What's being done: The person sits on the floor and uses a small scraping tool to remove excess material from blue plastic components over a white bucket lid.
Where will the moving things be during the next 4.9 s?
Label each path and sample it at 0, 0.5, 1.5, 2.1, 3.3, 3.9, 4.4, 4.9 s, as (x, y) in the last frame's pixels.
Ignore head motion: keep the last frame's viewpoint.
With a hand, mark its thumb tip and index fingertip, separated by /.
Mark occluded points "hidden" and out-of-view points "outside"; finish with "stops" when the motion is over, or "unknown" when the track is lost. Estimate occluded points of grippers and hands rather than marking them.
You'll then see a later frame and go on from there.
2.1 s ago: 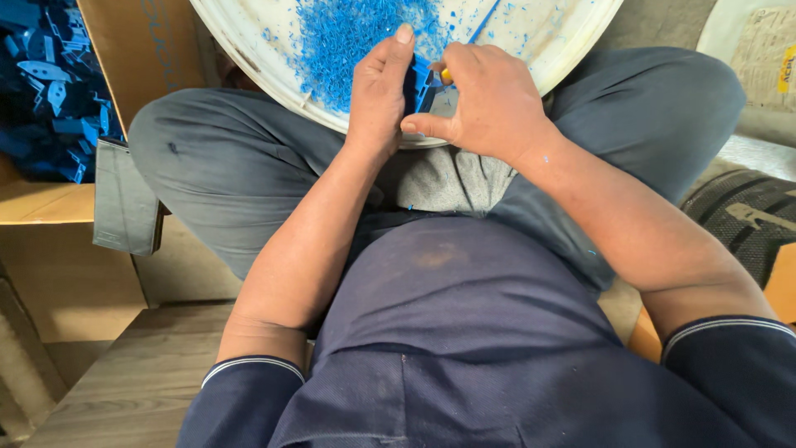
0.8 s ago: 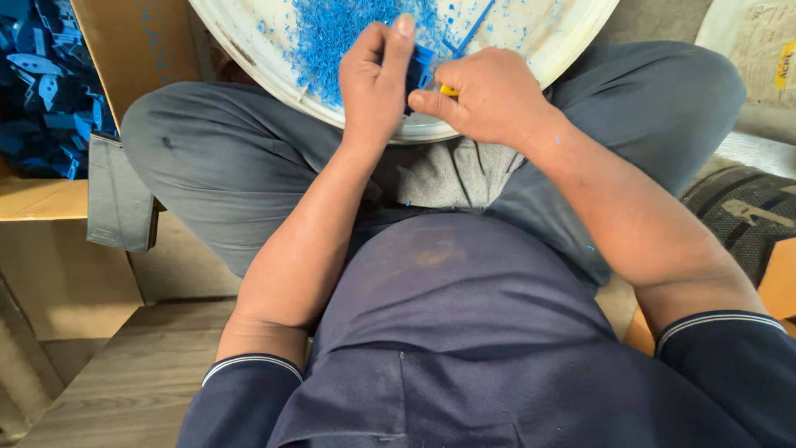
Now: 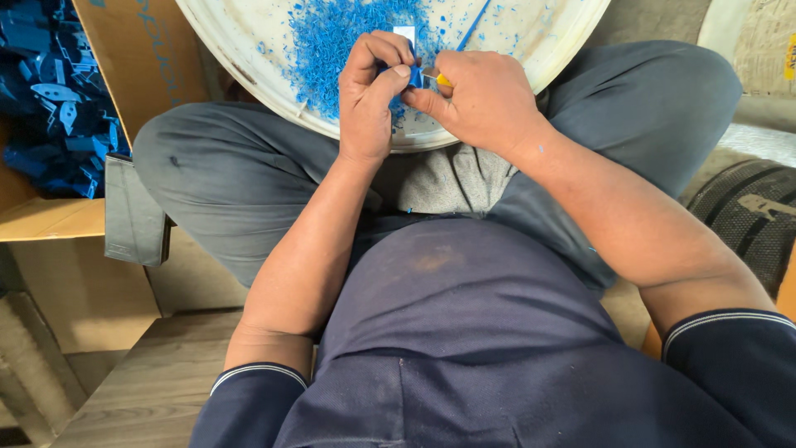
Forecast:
blue plastic component: (410, 65) (410, 62) (397, 90) (398, 89) (404, 80) stops
yellow utility knife: (445, 81) (445, 80) (412, 94) (413, 94) (427, 55) (436, 75) (435, 82) (433, 97)
left hand: (404, 74)/(395, 73) (406, 73)/(394, 71) (370, 32)/(379, 67) (375, 33)/(381, 68) (382, 32)/(394, 53) (400, 38)/(399, 67) (402, 36)/(399, 66) (393, 33)/(393, 64)
right hand: (405, 102)/(450, 89) (408, 99)/(445, 83) (410, 96)/(413, 90) (408, 99)/(412, 91) (433, 66)/(427, 49) (402, 137)/(439, 78) (402, 140)/(435, 81) (398, 131)/(433, 100)

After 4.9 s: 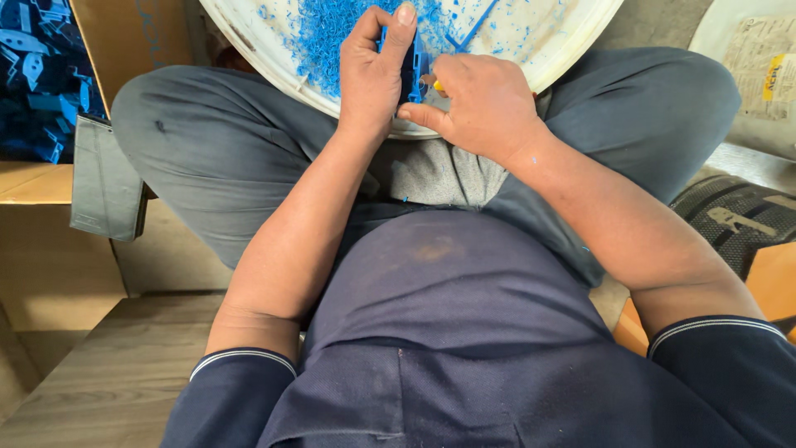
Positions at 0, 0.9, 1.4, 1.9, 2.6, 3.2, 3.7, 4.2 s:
blue plastic component: (414, 67) (413, 65) (415, 68) (414, 69) (409, 53) (409, 43) (419, 74) (419, 82)
yellow utility knife: (442, 86) (444, 89) (445, 84) (444, 87) (459, 74) (454, 78) (445, 51) (435, 53)
left hand: (407, 13)/(402, 48) (405, 9)/(402, 47) (408, 12)/(407, 50) (408, 12)/(406, 51) (369, 3)/(383, 32) (365, 6)/(386, 28) (395, 12)/(403, 43) (412, 23)/(411, 50)
right hand: (403, 118)/(440, 89) (403, 118)/(448, 90) (403, 121)/(453, 90) (403, 120)/(445, 92) (410, 95)/(451, 83) (415, 78)/(448, 89) (447, 43)/(463, 45) (436, 49)/(460, 51)

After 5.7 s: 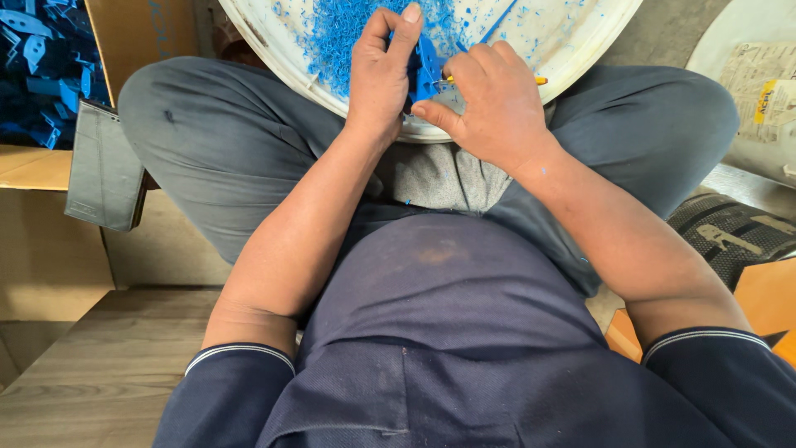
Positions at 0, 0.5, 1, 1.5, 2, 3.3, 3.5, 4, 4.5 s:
blue plastic component: (424, 67) (423, 66) (428, 49) (420, 67) (420, 70) (453, 100) (480, 56) (528, 66) (466, 59)
yellow utility knife: (455, 80) (459, 101) (481, 65) (458, 82) (457, 89) (482, 94) (526, 61) (539, 136) (509, 125)
left hand: (413, 14)/(409, 45) (419, 15)/(412, 41) (408, 25)/(413, 10) (393, 8)/(395, 41) (394, 11)/(404, 34) (456, 60)/(444, 59) (446, 54)/(429, 20) (530, 116)/(516, 78) (457, 17)/(456, 27)
right hand: (417, 113)/(451, 79) (419, 116)/(457, 106) (451, 79)/(451, 65) (418, 115)/(457, 84) (419, 117)/(464, 93) (463, 97)/(476, 96) (504, 66)/(508, 73) (549, 96)/(543, 53) (517, 152)/(493, 115)

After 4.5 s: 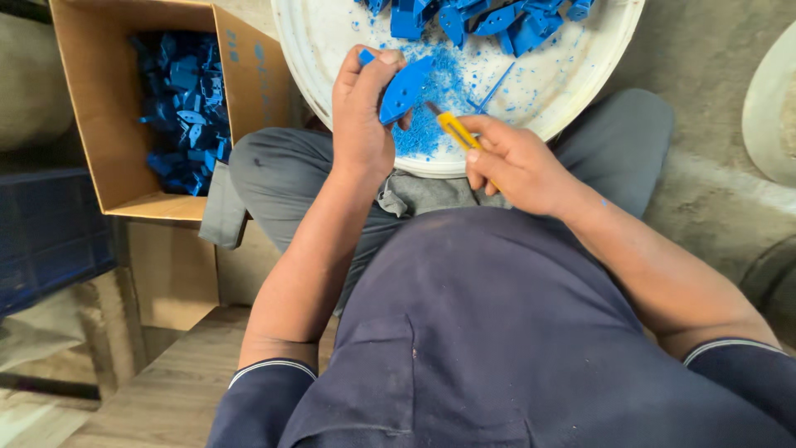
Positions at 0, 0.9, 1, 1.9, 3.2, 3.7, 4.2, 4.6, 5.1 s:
blue plastic component: (400, 87) (412, 94) (411, 92) (420, 89) (421, 75) (409, 91) (416, 94) (419, 89) (421, 87)
yellow utility knife: (461, 134) (431, 147) (442, 141) (454, 131) (467, 111) (450, 124) (441, 138) (459, 134) (459, 127)
left hand: (385, 60)/(389, 67) (401, 72)/(391, 70) (402, 70)/(392, 69) (405, 63)/(398, 65) (404, 66)/(405, 42) (399, 65)/(389, 72) (406, 68)/(397, 75) stops
right hand: (468, 154)/(451, 129) (439, 159)/(424, 153) (448, 157)/(434, 145) (453, 148)/(452, 115) (467, 117)/(458, 77) (459, 139)/(449, 103) (451, 150)/(434, 120) (454, 145)/(441, 107) (459, 140)/(449, 104)

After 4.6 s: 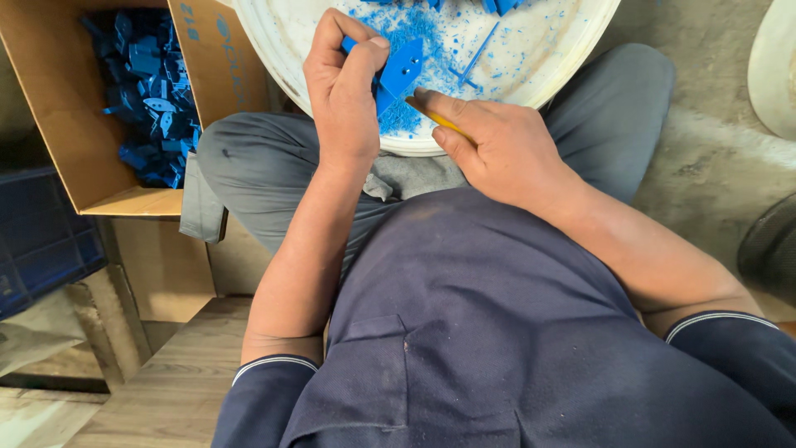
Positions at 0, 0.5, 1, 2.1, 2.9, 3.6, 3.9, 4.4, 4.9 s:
blue plastic component: (396, 71) (397, 69) (393, 69) (391, 67) (385, 86) (412, 66) (415, 94) (374, 86) (402, 119)
yellow utility knife: (442, 121) (441, 112) (446, 106) (449, 109) (470, 80) (454, 75) (447, 84) (444, 107) (435, 134)
left hand: (378, 43)/(366, 56) (379, 41)/(367, 59) (374, 39)/(363, 59) (371, 40)/(360, 61) (370, 46)/(363, 65) (442, 103)/(399, 37) (457, 124)/(407, 44) (419, 123)/(384, 59) (431, 162)/(418, 107)
right hand: (438, 133)/(421, 91) (443, 126)/(429, 86) (445, 118)/(435, 77) (446, 124)/(436, 85) (450, 106)/(450, 73) (442, 70)/(432, 86) (438, 81)/(427, 86) (454, 111)/(441, 93) (436, 143)/(443, 126)

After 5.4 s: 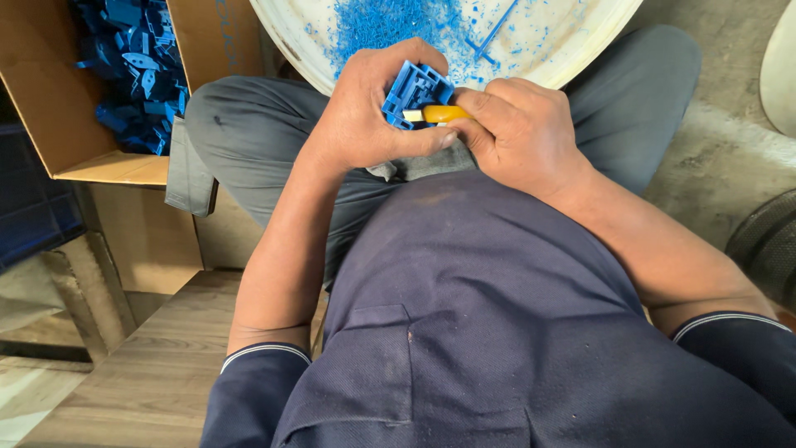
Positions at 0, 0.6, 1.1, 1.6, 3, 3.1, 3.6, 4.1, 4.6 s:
yellow utility knife: (445, 115) (445, 110) (452, 96) (463, 96) stops
left hand: (452, 138)/(437, 82) (463, 129)/(436, 72) (475, 108)/(433, 57) (472, 112)/(432, 48) (448, 105)/(434, 58) (445, 103)/(436, 58) (444, 106)/(444, 60) (443, 107)/(445, 61) (452, 106)/(441, 62)
right hand: (450, 126)/(458, 102) (454, 122)/(456, 99) (471, 107)/(458, 83) (471, 106)/(467, 91) (474, 98)/(469, 94) (477, 97)/(472, 93) (470, 97)/(477, 102) (467, 97)/(475, 103) (464, 100)/(468, 79)

